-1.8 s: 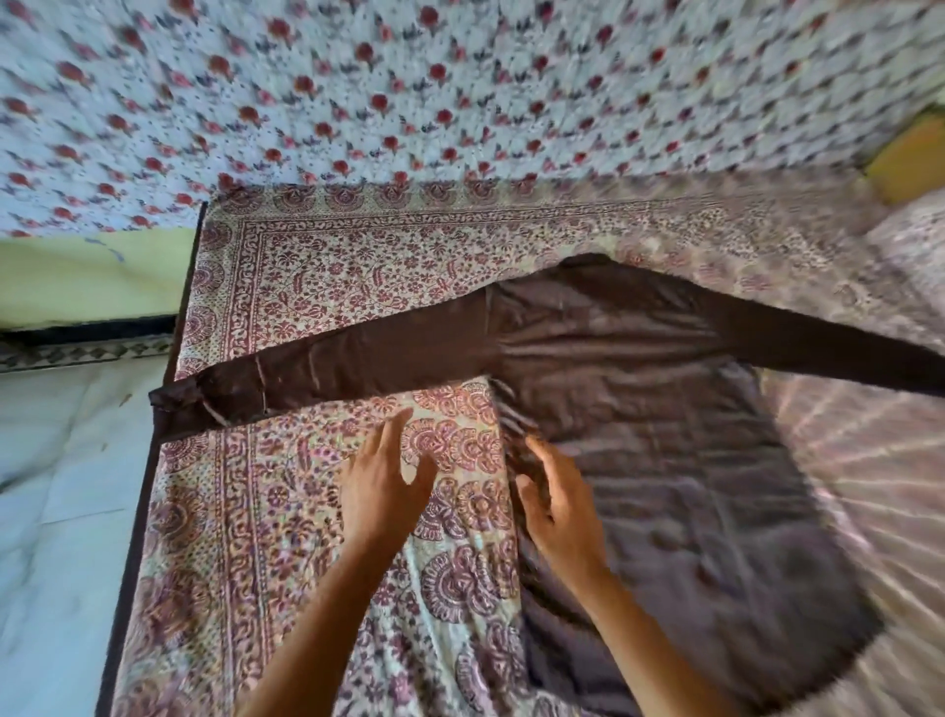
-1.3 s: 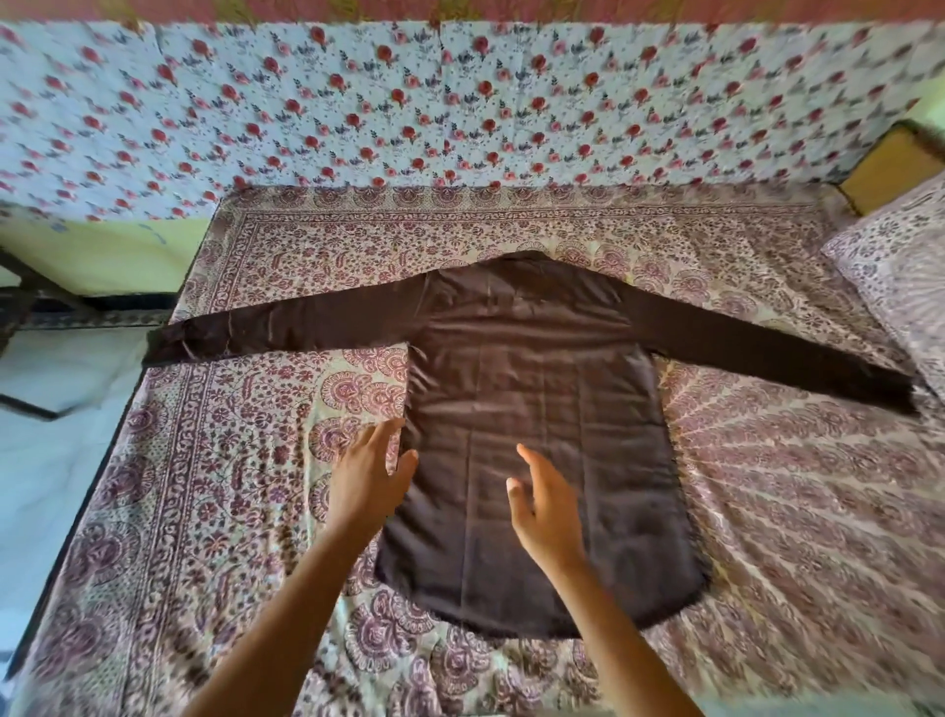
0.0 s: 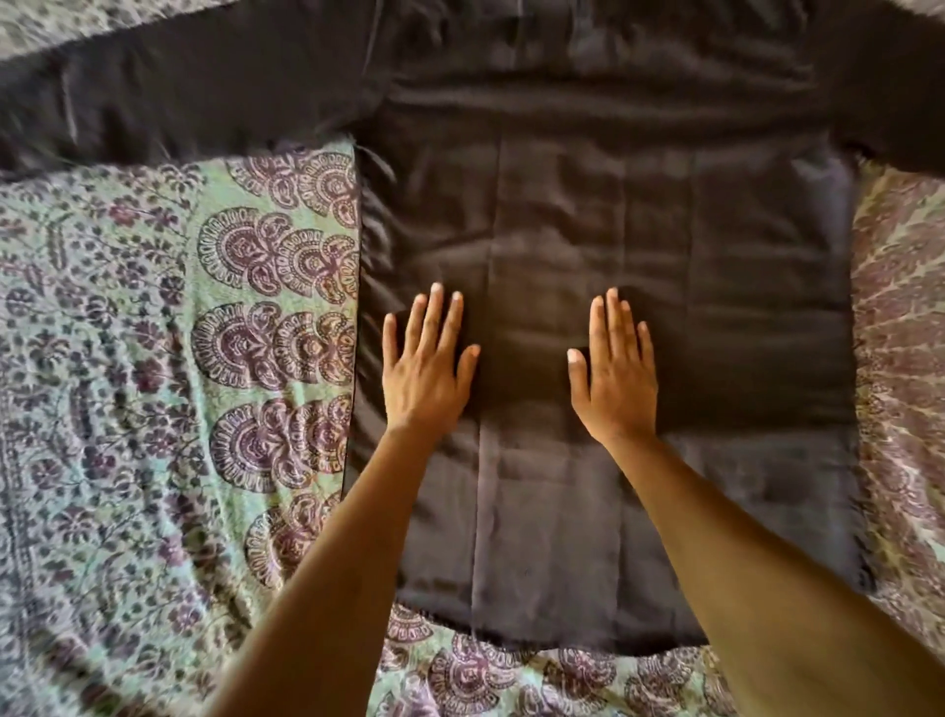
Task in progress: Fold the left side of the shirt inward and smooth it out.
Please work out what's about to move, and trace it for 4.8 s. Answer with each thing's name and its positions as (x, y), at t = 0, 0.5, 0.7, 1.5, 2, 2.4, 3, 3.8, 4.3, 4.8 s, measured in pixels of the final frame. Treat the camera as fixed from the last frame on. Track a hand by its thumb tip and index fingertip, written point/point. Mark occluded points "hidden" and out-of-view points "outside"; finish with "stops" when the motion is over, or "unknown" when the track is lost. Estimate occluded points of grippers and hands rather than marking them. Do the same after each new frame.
dark brown long-sleeved shirt: (591, 281) (591, 281) (611, 276) (580, 219) (658, 225) (671, 259) (674, 273) (628, 225) (556, 191) (657, 207)
left hand: (472, 349)/(449, 302) (351, 487)/(317, 462) (371, 513)/(349, 493) (391, 538)/(415, 463) (476, 567)/(505, 484) (521, 585)/(539, 528) (533, 618)/(544, 596) (199, 261)/(204, 247) (83, 161)/(54, 188) (273, 64)/(254, 52)
right hand: (576, 347)/(601, 304) (490, 398)/(498, 347) (481, 389)/(489, 340) (357, 231)/(367, 158) (533, 200)/(543, 110) (561, 263)/(562, 212) (567, 302)/(572, 246) (428, 204)/(430, 140) (373, 182)/(397, 132) (396, 94)/(414, 111)

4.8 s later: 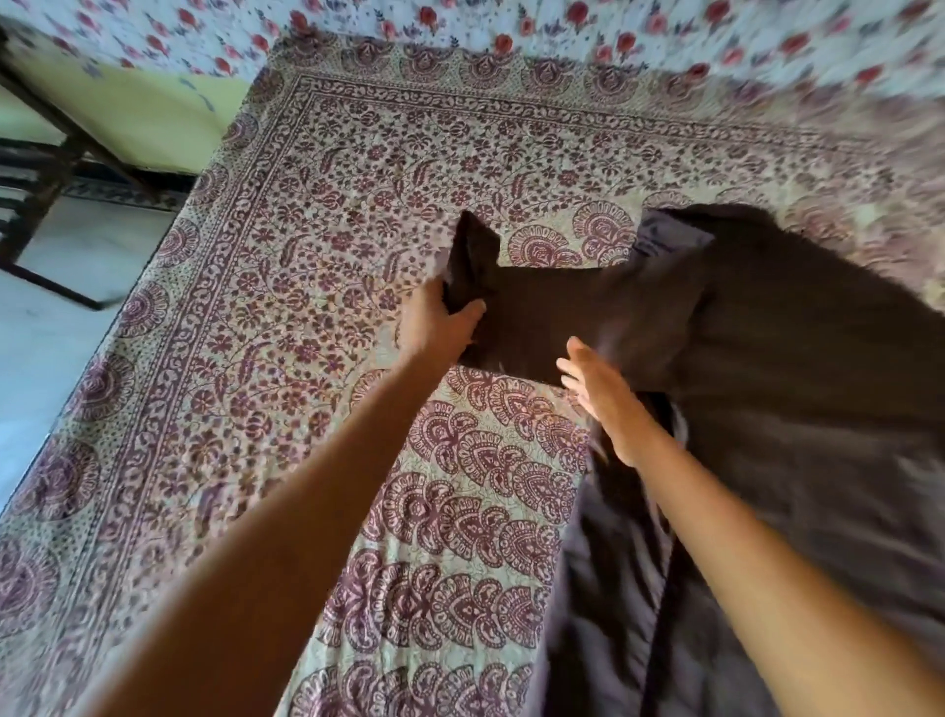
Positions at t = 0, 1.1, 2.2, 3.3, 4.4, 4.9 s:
dark brown long-sleeved shirt: (768, 473) (671, 512) (700, 459) (708, 471) stops
left hand: (478, 304)/(463, 288) (694, 620)/(680, 565) (640, 220)/(638, 210) (683, 351)/(684, 319) (645, 224)/(633, 200) (648, 453)/(666, 417)
right hand: (561, 341)/(562, 340) outside (751, 264)/(742, 258) (709, 300)/(709, 265) (687, 300)/(701, 267) (686, 301)/(700, 265)

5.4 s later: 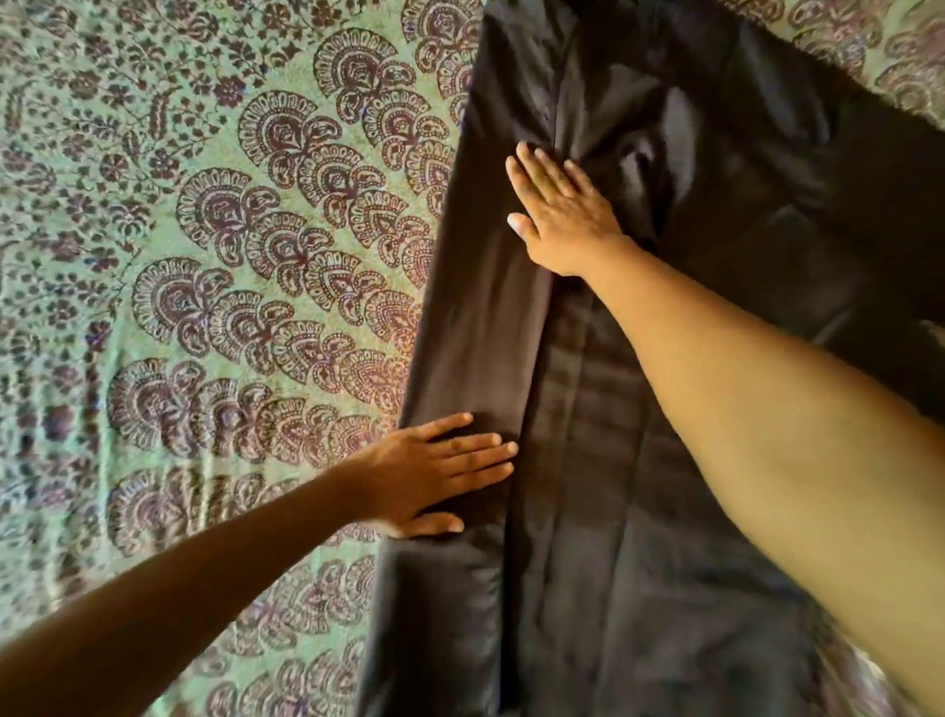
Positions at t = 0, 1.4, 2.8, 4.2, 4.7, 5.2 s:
dark brown long-sleeved shirt: (620, 377) (614, 454) (603, 331) (646, 415) (645, 437) (638, 413)
left hand: (465, 511)/(505, 451) outside (838, 453)/(823, 422) (445, 659)/(409, 631) (407, 674)/(407, 696) (418, 673)/(394, 682)
right hand: (513, 215)/(512, 158) (484, 434)/(486, 373) outside (577, 455)/(582, 447) (546, 458)/(558, 439) (554, 418)/(575, 414)

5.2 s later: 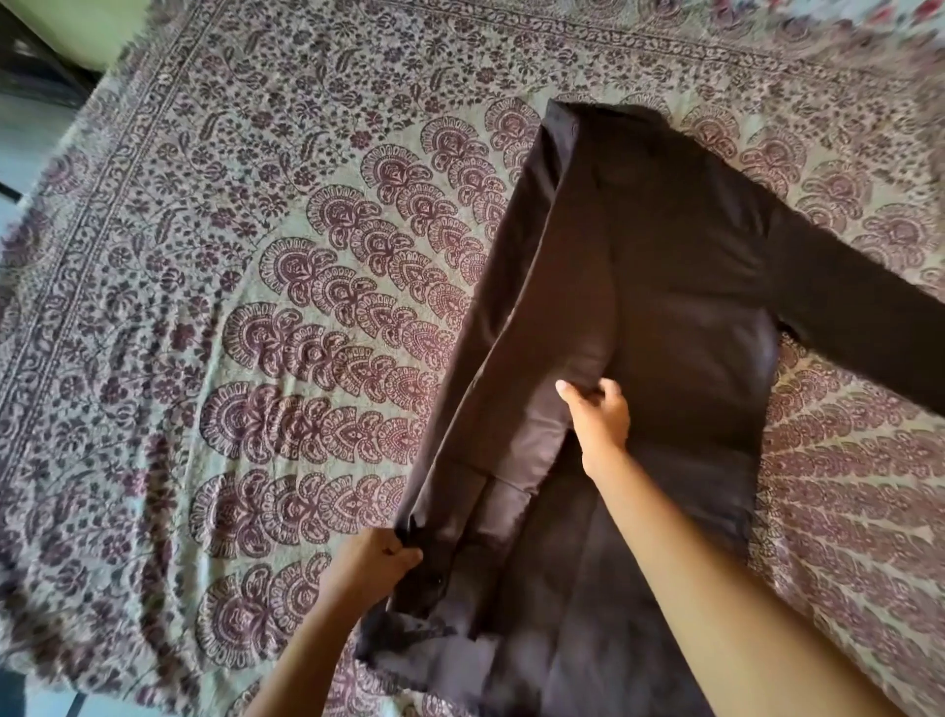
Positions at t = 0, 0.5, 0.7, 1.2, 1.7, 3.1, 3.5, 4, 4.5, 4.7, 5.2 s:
dark brown long-sleeved shirt: (620, 377) (635, 401) (629, 389) (623, 398) (638, 385) (610, 401) (606, 403) (605, 396) (609, 377) (612, 381) (616, 383)
left hand: (430, 560)/(407, 572) (505, 334)/(487, 320) (475, 329)/(465, 316) (527, 244)/(532, 227) (528, 191)/(524, 188) (534, 254)/(542, 222) (506, 288)/(499, 261) (467, 417)/(458, 413) (447, 547)/(430, 537) (433, 589)/(425, 572) (440, 495)/(413, 474)
right hand: (559, 382)/(574, 384) (538, 331)/(553, 296) (518, 306)/(521, 277) (547, 184)/(548, 156) (550, 163)/(548, 137) (591, 272)/(602, 278) (601, 275)/(619, 267) (562, 289)/(573, 263) (512, 404)/(523, 367) (513, 430)/(537, 391) (526, 409)/(545, 376)

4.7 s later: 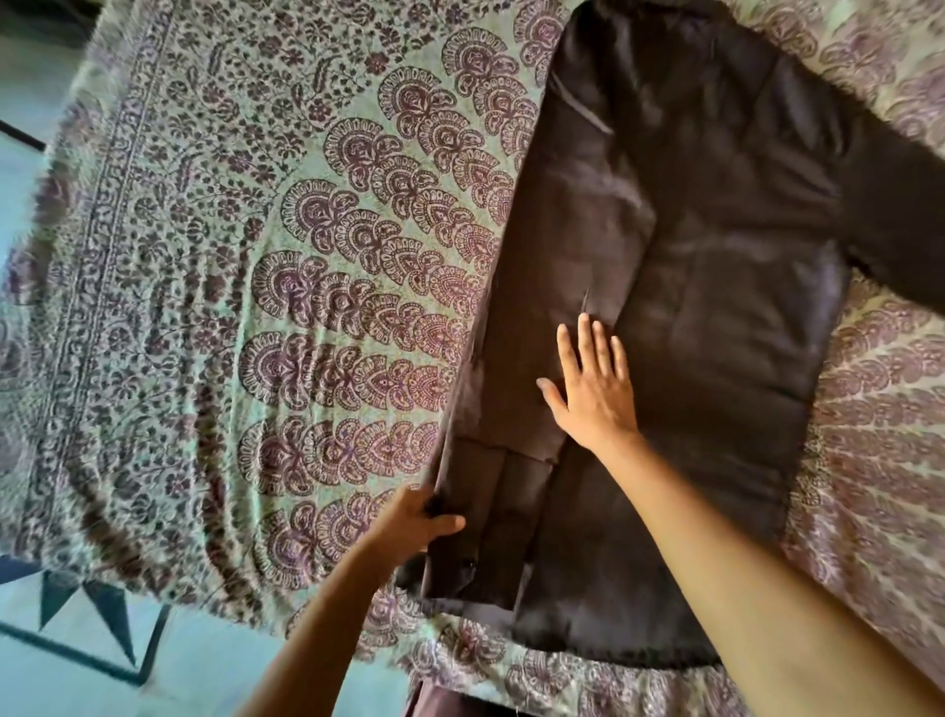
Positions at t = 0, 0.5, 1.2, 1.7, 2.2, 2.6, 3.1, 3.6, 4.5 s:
dark brown long-sleeved shirt: (650, 325) (654, 327) (660, 343) stops
left hand: (466, 530)/(458, 514) (471, 443)/(444, 423) (523, 418)/(559, 385) (531, 379)/(569, 343) (605, 121)/(626, 92) (597, 80)/(587, 49) (609, 119)/(605, 80) (605, 185)/(606, 150) (762, 484)/(724, 457)
right hand: (544, 379)/(570, 338) (559, 358)/(579, 323) (585, 252)/(588, 231) (597, 253)/(638, 221) (597, 254)/(639, 220) (597, 257)/(643, 222) (599, 259)/(651, 227) (601, 255)/(648, 223) (844, 320)/(871, 290)

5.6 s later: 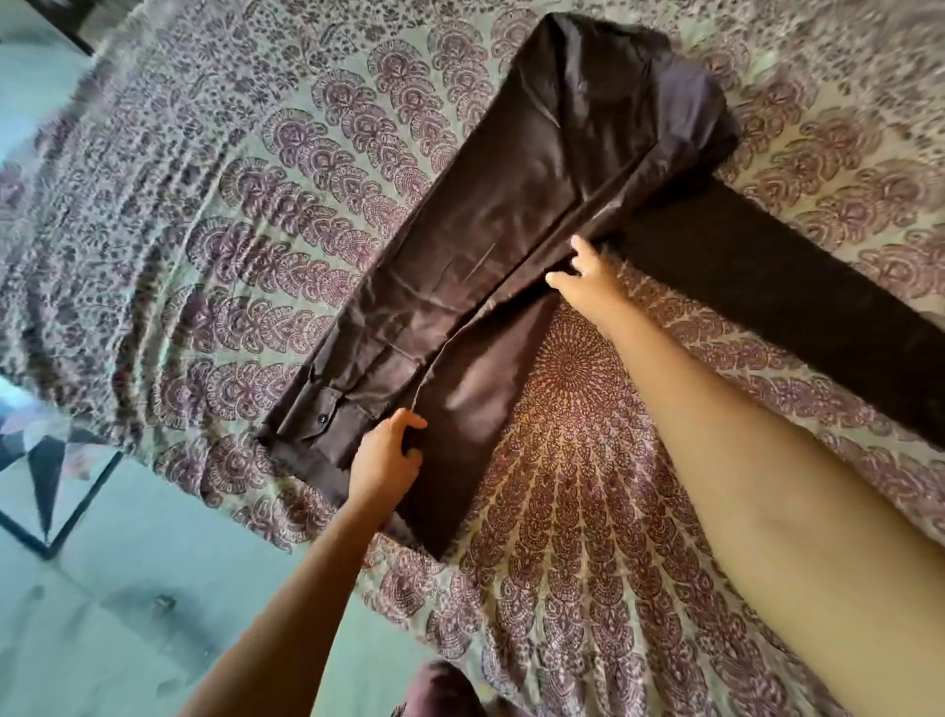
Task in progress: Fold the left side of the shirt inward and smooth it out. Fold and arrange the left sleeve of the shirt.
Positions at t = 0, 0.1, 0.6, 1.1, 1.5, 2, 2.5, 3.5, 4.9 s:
dark brown long-sleeved shirt: (502, 273) (500, 276) (493, 288) (489, 270) (496, 255) (550, 203) (543, 175) (499, 191) (540, 208)
left hand: (410, 452)/(422, 428) (391, 448)/(410, 438) (392, 450)/(411, 436) (398, 451)/(403, 440) (497, 326)/(513, 322) (681, 303)/(690, 308) (656, 76)/(668, 107) (437, 80)/(439, 72) (617, 72)/(613, 56)
right hand: (545, 276)/(572, 241) (562, 299)/(582, 267) (555, 287)/(571, 254) (525, 245)/(539, 230) (677, 289)/(682, 279) (908, 388)/outside (652, 152)/(653, 120) (540, 130)/(554, 117) (683, 77)/(704, 73)

